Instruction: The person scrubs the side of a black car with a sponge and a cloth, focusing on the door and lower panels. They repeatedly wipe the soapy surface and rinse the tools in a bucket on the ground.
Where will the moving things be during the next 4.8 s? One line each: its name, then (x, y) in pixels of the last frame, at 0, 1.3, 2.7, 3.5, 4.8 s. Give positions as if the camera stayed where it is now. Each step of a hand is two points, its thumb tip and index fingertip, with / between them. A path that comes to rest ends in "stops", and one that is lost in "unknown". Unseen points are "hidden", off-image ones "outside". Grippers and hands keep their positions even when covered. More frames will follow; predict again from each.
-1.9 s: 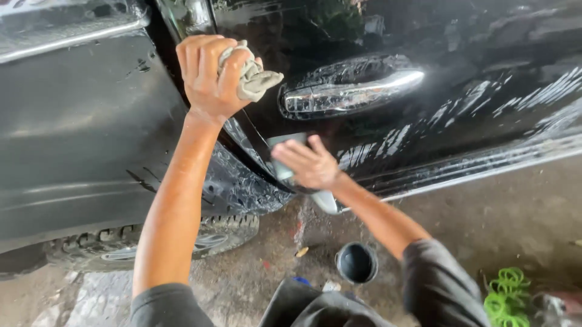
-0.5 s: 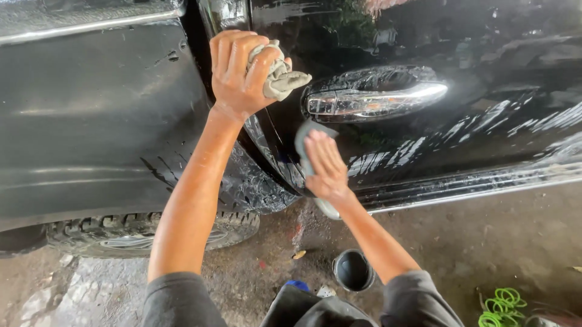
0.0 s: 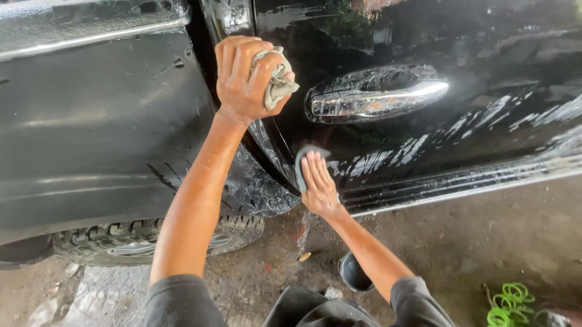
off-white cloth rag: (276, 78) (277, 74) (276, 61) (308, 45) (453, 11)
flat gray scrubbing pad: (308, 163) (522, 111) (506, 50) (537, 62) (555, 33)
left hand: (293, 69)/(278, 57) (292, 61)/(266, 50) (284, 50)/(271, 44) (315, 38)/(304, 32) (436, 11)/outside
right hand: (303, 177)/(305, 157) (509, 117)/(486, 118) (466, 73)/(500, 53) (504, 71)/(542, 56) (507, 52)/(567, 26)

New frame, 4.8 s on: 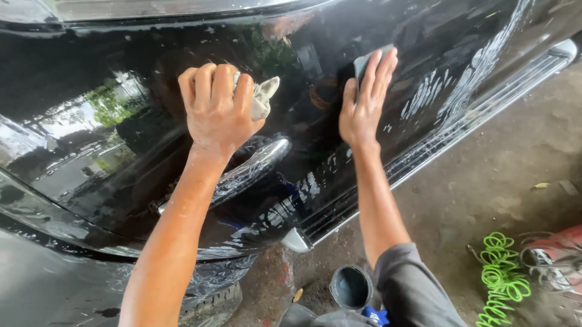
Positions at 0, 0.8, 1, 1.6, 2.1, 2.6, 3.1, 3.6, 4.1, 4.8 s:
off-white cloth rag: (257, 95) (243, 101) (239, 97) (202, 109) (209, 105) (205, 105) (208, 107) (212, 111) (206, 110) (205, 110)
flat gray scrubbing pad: (370, 64) (336, 40) (288, 58) (289, 18) (338, 12) (301, 21) (224, 42) (253, 74) (328, 94) (376, 86)
left hand: (246, 97)/(239, 89) (255, 84)/(231, 89) (246, 83)/(230, 85) (216, 92)/(188, 90) (221, 92)/(191, 86) (218, 88)/(187, 86) (210, 91)/(192, 88) (226, 101)/(197, 91) (226, 97)/(194, 90) (213, 97)/(193, 97)
right hand: (345, 88)/(374, 59) (335, 55)/(351, 14) (277, 62)/(303, 19) (280, 50)/(277, 13) (312, 32)/outside (291, 36)/outside (238, 52)/(238, 5) (270, 77)/(256, 25) (315, 112)/(340, 73) (358, 99)/(395, 80)

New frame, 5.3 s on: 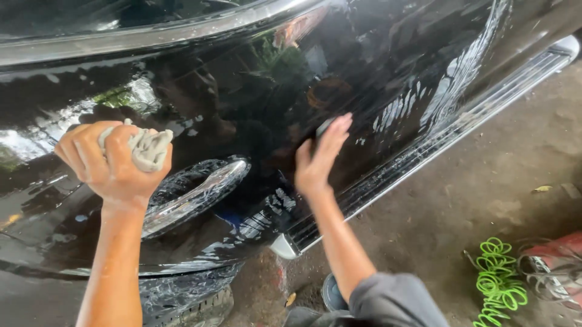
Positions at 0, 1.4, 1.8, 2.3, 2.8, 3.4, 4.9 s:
off-white cloth rag: (145, 148) (165, 136) (159, 137) (155, 141) (166, 141) (167, 142) (270, 99)
flat gray scrubbing pad: (326, 130) (334, 136) (379, 97) (359, 113) (320, 144) (336, 101) (427, 3)
left hand: (158, 129)/(132, 131) (175, 127)/(157, 126) (169, 125)/(152, 131) (160, 129)/(147, 127) (174, 127)/(154, 124) (177, 127)/(155, 128) (272, 85)/(263, 91)
right hand: (306, 143)/(340, 119) (317, 149)/(346, 125) (360, 107)/(391, 87) (342, 124)/(377, 100) (305, 154)/(339, 132) (324, 115)/(353, 80) (405, 18)/outside

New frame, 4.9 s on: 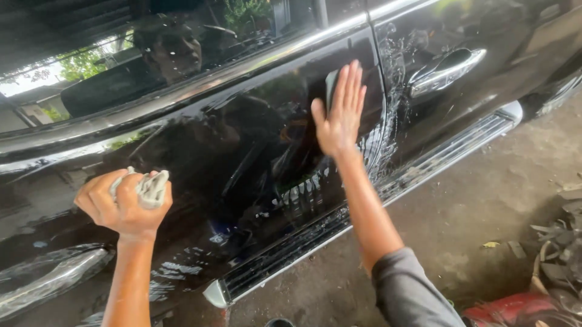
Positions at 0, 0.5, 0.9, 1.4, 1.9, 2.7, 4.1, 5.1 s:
off-white cloth rag: (148, 187) (151, 181) (156, 191) (232, 303) outside (288, 326) (276, 131) (238, 145)
flat gray scrubbing pad: (334, 87) (336, 112) (345, 118) (343, 247) (313, 320) (343, 299) (350, 169) (330, 146)
left hand: (151, 172)/(140, 179) (155, 166)/(144, 171) (151, 176)/(144, 183) (245, 298)/(233, 296) outside (292, 323)/(284, 318) (271, 144)/(277, 136) (249, 152)/(251, 143)
right hand: (315, 98)/(349, 66) (311, 126)/(348, 97) (329, 118)/(363, 97) (338, 254)/(342, 253) (311, 319)/(320, 298) (340, 299)/(344, 298) (339, 171)/(354, 157) (322, 154)/(335, 138)

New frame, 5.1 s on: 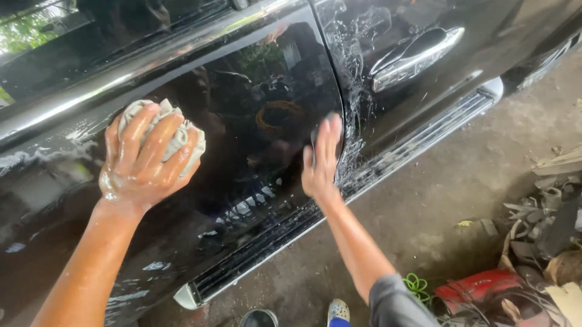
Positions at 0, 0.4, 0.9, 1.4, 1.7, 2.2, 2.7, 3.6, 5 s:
off-white cloth rag: (168, 136) (157, 134) (162, 152) (167, 157) (168, 164) (268, 272) (377, 230) (373, 55) (354, 35)
flat gray scrubbing pad: (322, 132) (312, 127) (308, 99) (300, 92) (292, 74) (359, 188) (359, 210) (275, 193) (249, 195)
left hand: (191, 148)/(191, 133) (183, 144)/(180, 129) (190, 152)/(180, 139) (200, 155)/(175, 141) (200, 157)/(179, 145) (271, 258)/(256, 263) (346, 223)/(352, 213) (296, 172)/(268, 202) (273, 173)/(234, 211)
right hand: (310, 143)/(329, 119) (304, 134)/(322, 108) (297, 129)/(319, 89) (298, 120)/(304, 78) (282, 94)/(299, 46) (361, 191)/(353, 178) (370, 218)/(353, 184) (372, 91)/(375, 62) (365, 42)/(369, 27)

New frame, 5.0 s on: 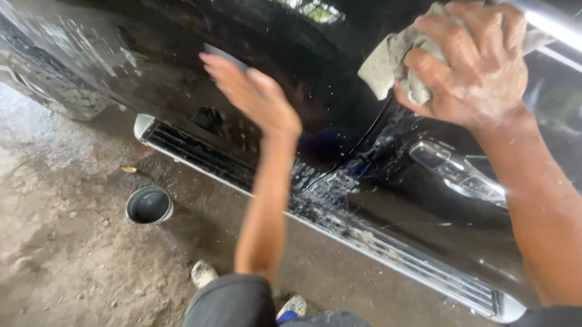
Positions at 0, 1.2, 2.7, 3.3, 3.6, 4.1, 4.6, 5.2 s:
off-white cloth rag: (414, 62) (406, 71) (410, 65) (410, 71) (407, 71) (404, 69) (392, 63) (388, 61)
flat gray scrubbing pad: (227, 60) (212, 124) (339, 139) (230, 46) (320, 136) (283, 130) (236, 114) (190, 98)
left hand: (255, 71)/(211, 57) (232, 125)/(210, 126) (331, 130)/(308, 110) (252, 63)/(210, 31) (337, 145)/(302, 123) (300, 133)/(262, 121) (247, 112)/(218, 109) (202, 101)/(181, 100)
right hand: (416, 83)/(428, 69) (418, 87)/(426, 75) (410, 82)/(420, 62) (411, 88)/(407, 58) (406, 83)/(412, 54) (403, 82)/(400, 47) (414, 77)/(405, 47) (404, 80)/(414, 51)

